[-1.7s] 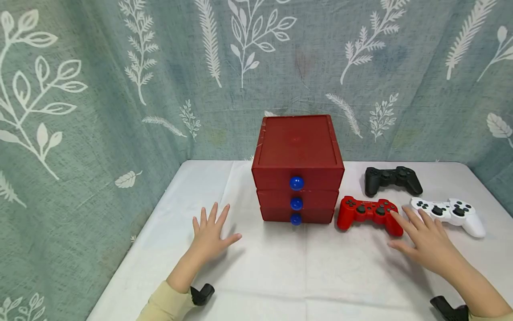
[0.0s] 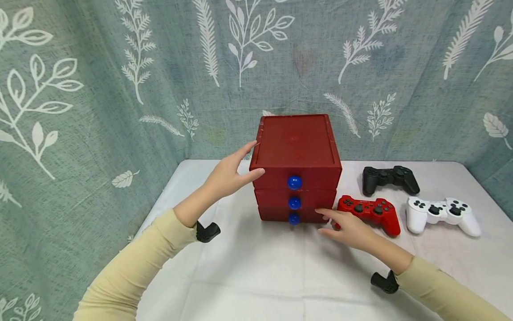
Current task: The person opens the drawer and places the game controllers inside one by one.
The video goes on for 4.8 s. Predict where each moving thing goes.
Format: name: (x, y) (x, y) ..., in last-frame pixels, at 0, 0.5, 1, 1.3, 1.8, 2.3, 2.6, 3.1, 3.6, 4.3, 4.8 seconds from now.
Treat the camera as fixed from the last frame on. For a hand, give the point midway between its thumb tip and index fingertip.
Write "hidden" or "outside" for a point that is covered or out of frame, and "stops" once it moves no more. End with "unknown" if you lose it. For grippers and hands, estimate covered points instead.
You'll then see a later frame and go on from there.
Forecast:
red drawer with blue knob: (294, 214) (294, 214) (294, 214) (294, 214) (294, 214) (294, 214) (294, 215) (294, 218) (295, 223) (294, 232) (295, 237)
right hand: (307, 222) (296, 224) (290, 224) (286, 222) (282, 221) (281, 221) (282, 222) (281, 227) (282, 235) (282, 251) (282, 262)

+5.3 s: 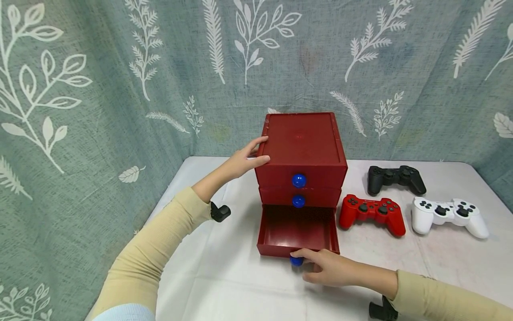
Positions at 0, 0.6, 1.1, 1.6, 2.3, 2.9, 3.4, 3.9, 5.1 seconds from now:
right hand: (286, 267) (290, 271) (308, 248) (332, 216) (351, 199) (360, 198) (363, 202) (359, 207) (361, 208)

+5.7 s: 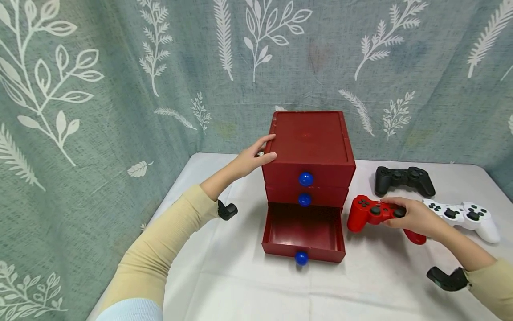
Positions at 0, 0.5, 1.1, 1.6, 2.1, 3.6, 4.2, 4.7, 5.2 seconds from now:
red game controller: (385, 213) (381, 221) (370, 223) (356, 224) (340, 225) (312, 221) (303, 225) stops
right hand: (371, 211) (366, 219) (354, 222) (341, 223) (327, 223) (301, 219) (295, 224) (293, 226) (294, 228)

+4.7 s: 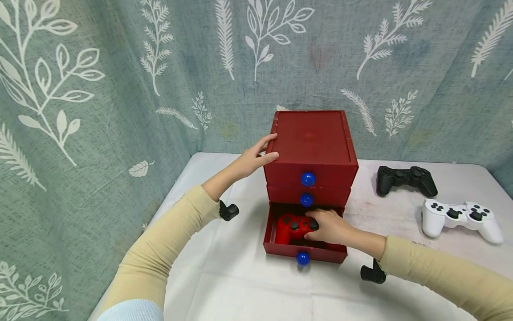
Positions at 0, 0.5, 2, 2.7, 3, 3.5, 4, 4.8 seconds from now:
red drawer with blue knob: (305, 241) (305, 241) (305, 241) (305, 241) (306, 237) (306, 230) (307, 222) (307, 213)
right hand: (295, 226) (295, 229) (292, 272) (288, 264) (289, 258) (291, 245) (292, 233) (291, 218)

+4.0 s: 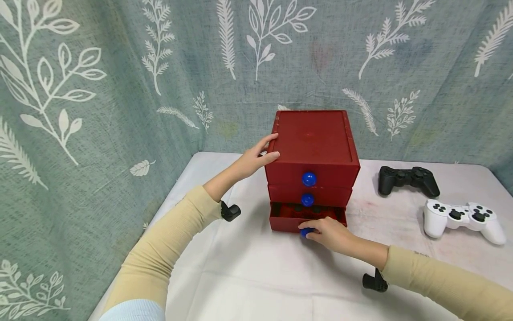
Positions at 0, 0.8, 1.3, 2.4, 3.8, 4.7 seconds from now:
red drawer with blue knob: (308, 222) (308, 213) (307, 211) (307, 214) (307, 214) hidden
red drawer with blue knob: (309, 196) (309, 196) (309, 196) (309, 197) (309, 202) (309, 212)
right hand: (293, 233) (292, 218) (293, 216) (295, 201) (296, 210) (297, 228)

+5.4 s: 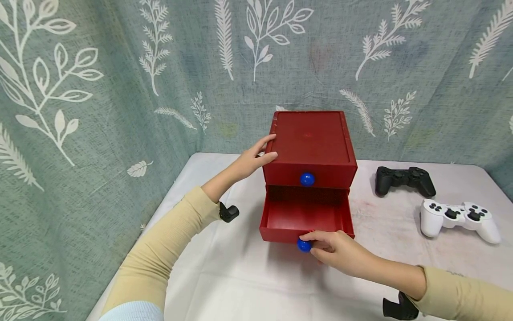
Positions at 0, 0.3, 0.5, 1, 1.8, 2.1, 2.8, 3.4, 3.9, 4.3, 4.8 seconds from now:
right hand: (294, 246) (293, 250) (293, 251) (305, 250) (368, 199) (393, 186) (435, 179) (451, 187) (452, 201) (449, 209) (441, 218)

